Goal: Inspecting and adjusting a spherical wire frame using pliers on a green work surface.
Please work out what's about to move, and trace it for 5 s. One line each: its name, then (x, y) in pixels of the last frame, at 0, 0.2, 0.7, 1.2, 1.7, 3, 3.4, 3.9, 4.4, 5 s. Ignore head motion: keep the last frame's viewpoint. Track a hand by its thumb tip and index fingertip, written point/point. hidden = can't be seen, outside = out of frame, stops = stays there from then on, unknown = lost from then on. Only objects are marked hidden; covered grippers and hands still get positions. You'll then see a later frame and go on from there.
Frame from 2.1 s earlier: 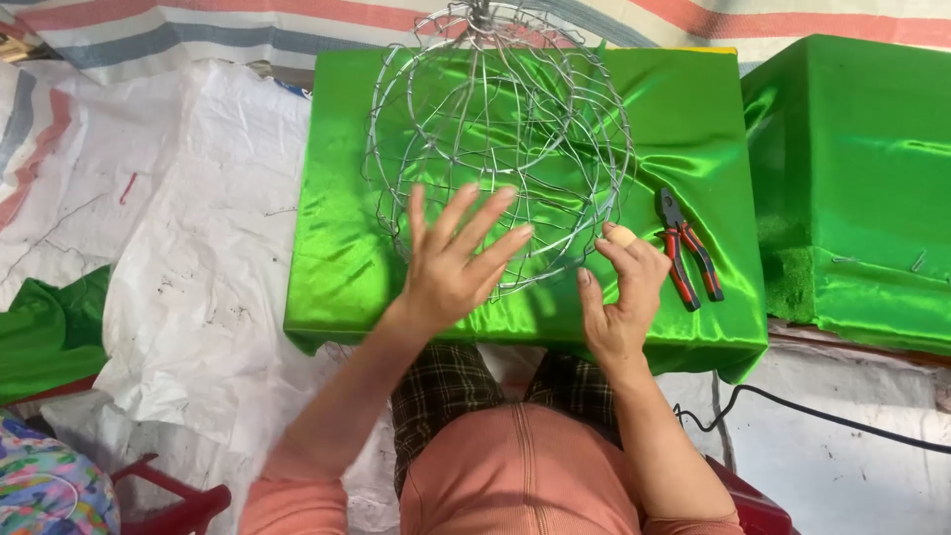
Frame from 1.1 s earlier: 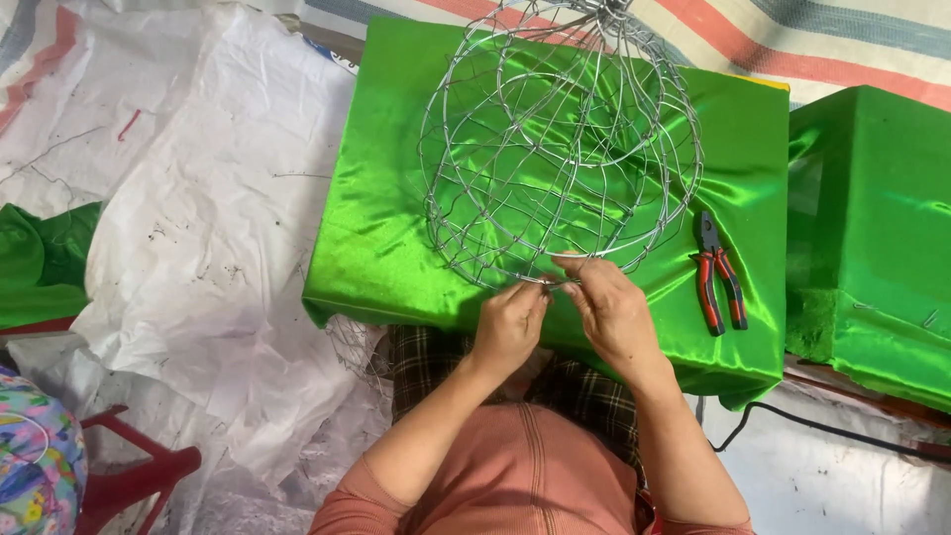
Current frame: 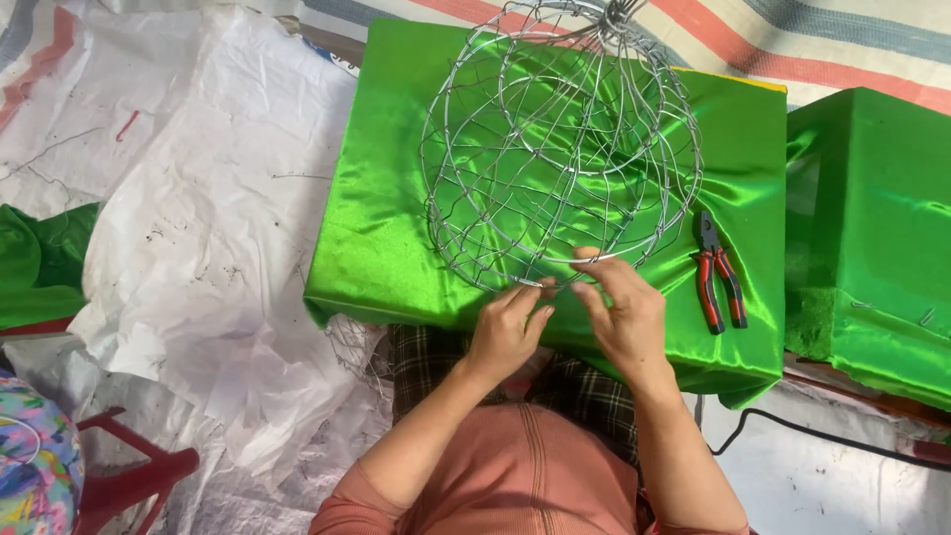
left hand: (554, 306)/(554, 292) (541, 313)/(544, 289) (492, 257)/(479, 230) (548, 228)/(511, 174) (534, 216)/(523, 172) (491, 208)/(477, 177) (506, 207)/(485, 174) (503, 205)/(487, 171) (483, 202)/(472, 171) (524, 310)/(521, 282)
right hand: (570, 280)/(570, 266) (596, 290)/(591, 274) (622, 286)/(618, 275) (554, 256)/(563, 247) (540, 261)/(575, 266) (648, 243)/(648, 235) (658, 247)/(657, 245) (660, 247)/(659, 242) (677, 264)/(689, 252) (629, 287)/(645, 262)

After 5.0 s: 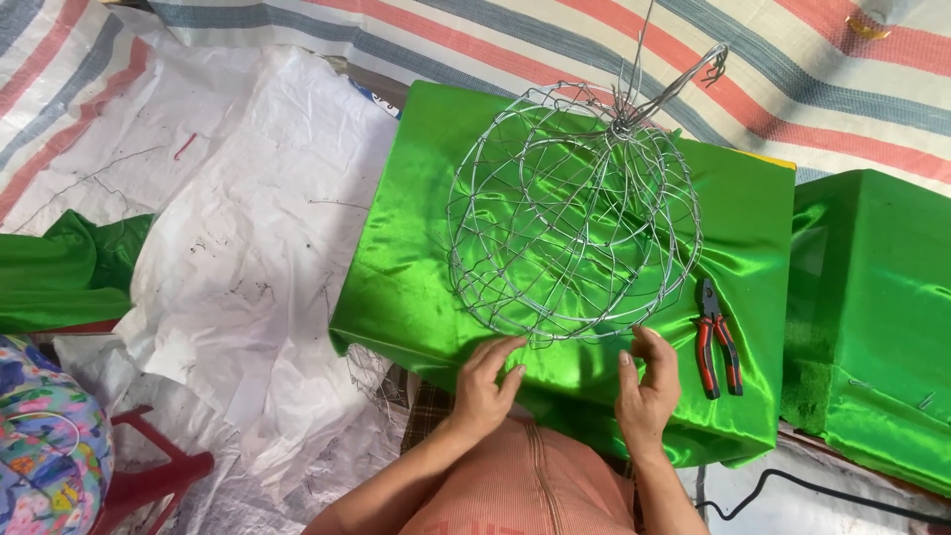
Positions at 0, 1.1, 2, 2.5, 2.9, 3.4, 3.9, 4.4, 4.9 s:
left hand: (525, 365)/(523, 339) (544, 368)/(551, 348) (583, 381)/(572, 314) (585, 374)/(577, 315) (581, 376)/(575, 311) (593, 365)/(592, 319) (598, 356)/(592, 342) (579, 340)/(594, 304) (583, 276)/(584, 254)
right hand: (624, 352)/(640, 331) (642, 316)/(649, 300) (603, 333)/(605, 316) (595, 329)/(580, 331) (596, 327)/(581, 332) (624, 338)/(653, 296) (604, 312)/(603, 278) (704, 311)/(706, 275) (662, 313)/(688, 289)

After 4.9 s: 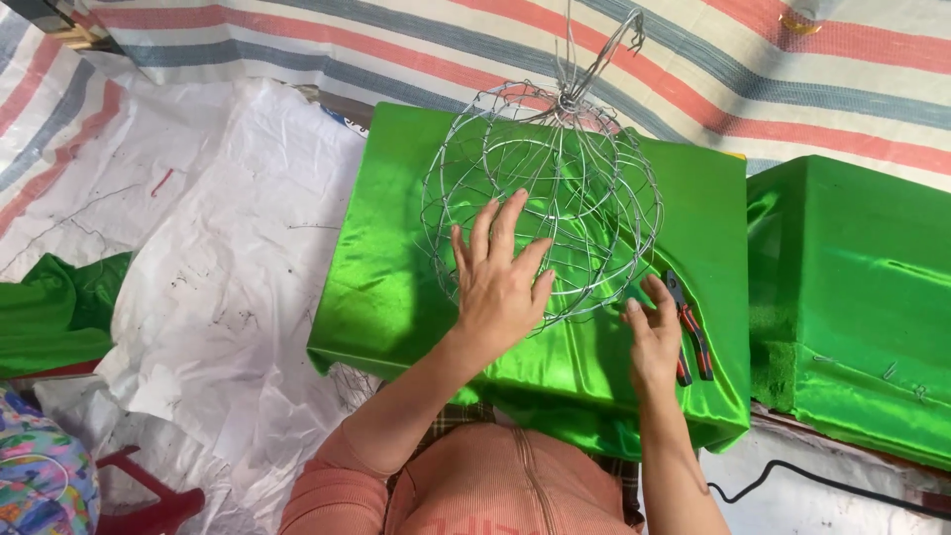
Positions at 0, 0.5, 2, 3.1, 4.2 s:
spherical wire frame: (542, 205) (526, 206) (498, 167) (524, 177) (531, 163)
left hand: (546, 268)/(546, 248) (432, 315)/(390, 290) (427, 315)/(441, 319) (447, 309)/(462, 315) (519, 398)/(527, 345)
right hand: (632, 302)/(655, 277) (603, 304)/(603, 288) (649, 178)/(666, 159) (705, 159)/(731, 134) (621, 213)/(616, 225)

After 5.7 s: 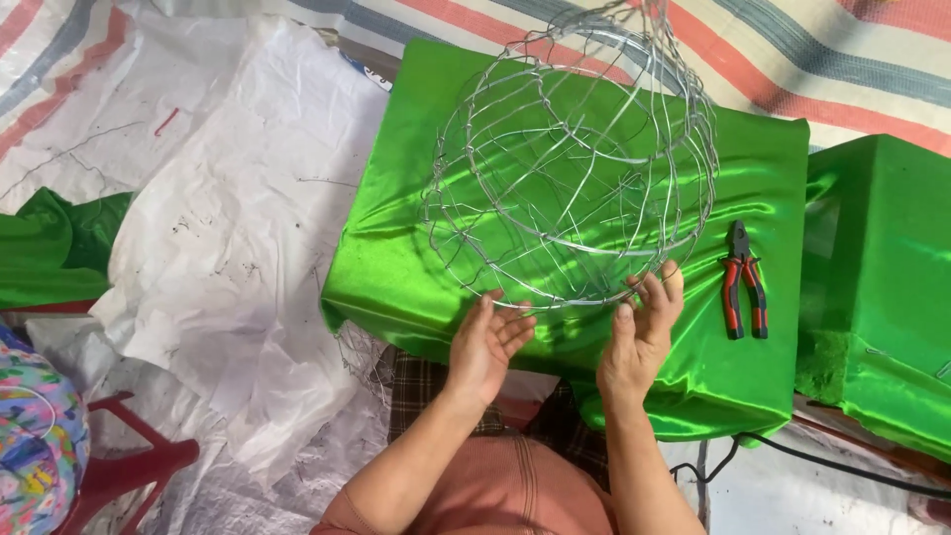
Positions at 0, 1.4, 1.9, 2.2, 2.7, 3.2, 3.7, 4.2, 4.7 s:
spherical wire frame: (571, 160) (566, 178) stops
left hand: (481, 299)/(497, 292) (495, 326)/(502, 308) (500, 344)/(505, 319) (519, 354)/(515, 315) (513, 349)/(522, 317) (547, 299)/(556, 253) (551, 288)/(543, 255) (550, 293)/(548, 251) (549, 292)/(553, 255)
right hand: (627, 303)/(649, 276) (586, 313)/(603, 288) (607, 323)/(620, 306) (647, 310)/(671, 289) (600, 320)/(611, 301) (594, 327)/(601, 311) (586, 328)/(591, 315) (635, 309)/(637, 291) (618, 293)/(655, 279)

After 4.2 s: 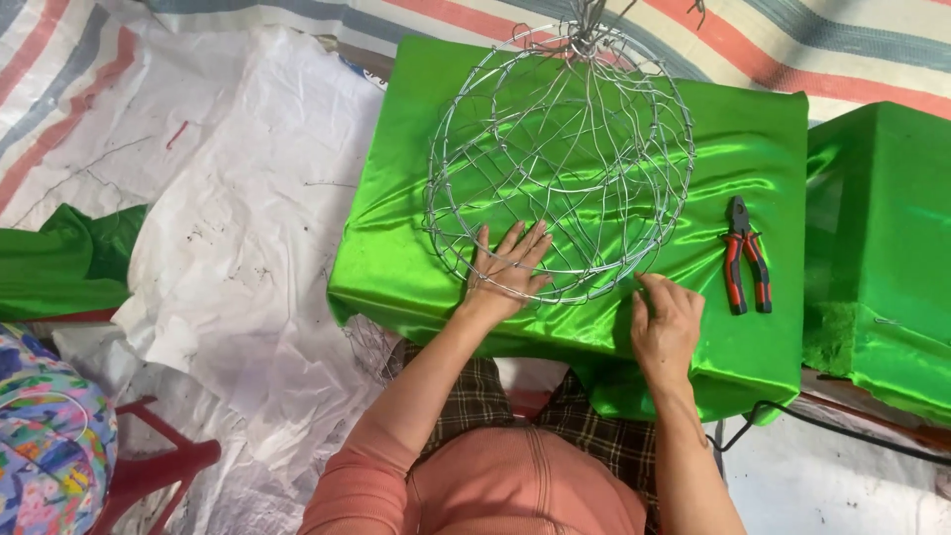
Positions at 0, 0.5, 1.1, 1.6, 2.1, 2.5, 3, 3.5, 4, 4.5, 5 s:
left hand: (551, 282)/(548, 241) (550, 281)/(553, 244) (547, 285)/(554, 245) (546, 284)/(553, 246) (545, 283)/(550, 244) (546, 285)/(552, 246) (534, 263)/(544, 225) (501, 318)/(515, 297) (457, 312)/(442, 282) (457, 288)/(457, 268) (458, 268)/(476, 275)
right hand: (637, 294)/(638, 276) (619, 279)/(656, 263) (621, 273)/(668, 251) (632, 270)/(650, 265) (649, 250)/(656, 256) (649, 270)/(662, 266) (600, 314)/(604, 305) (571, 325)/(578, 308) (578, 330)/(581, 312) (533, 328)/(537, 301) (555, 329)/(580, 312)

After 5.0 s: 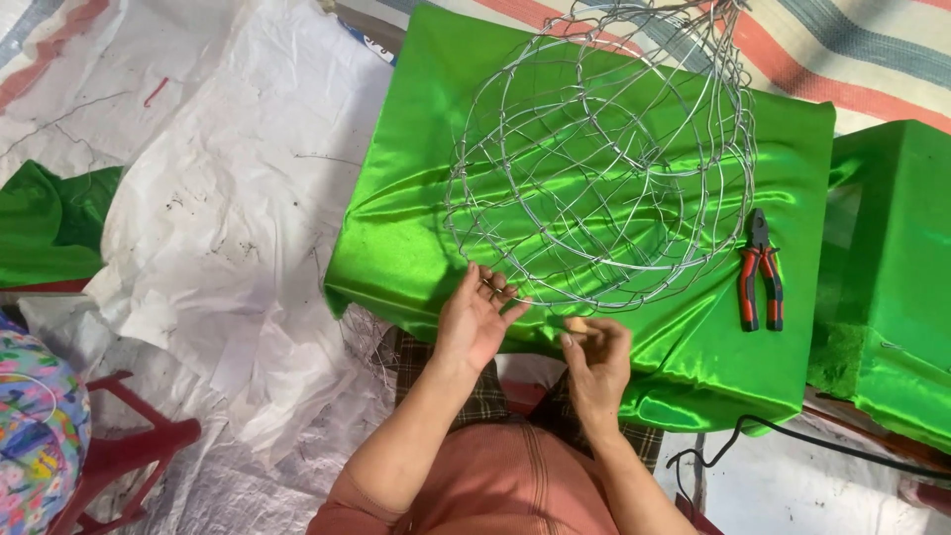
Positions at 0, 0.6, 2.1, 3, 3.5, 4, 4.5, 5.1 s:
spherical wire frame: (602, 156) (612, 154) (612, 146) (600, 178) (600, 180) (597, 182) (599, 174) (597, 155)
left hand: (468, 265)/(486, 274) (476, 261)/(498, 275) (475, 263)/(497, 273) (443, 299)/(446, 272) (436, 223)/(435, 189) (447, 190)/(455, 185) (453, 158)/(444, 109) (641, 149)/(633, 43)
right hand: (565, 335)/(592, 319) (585, 325)/(629, 317) (593, 330)/(650, 311) (626, 329)/(670, 313) (624, 335)/(667, 316) (614, 333)/(651, 305) (656, 318)/(686, 289) (640, 305)/(650, 275)

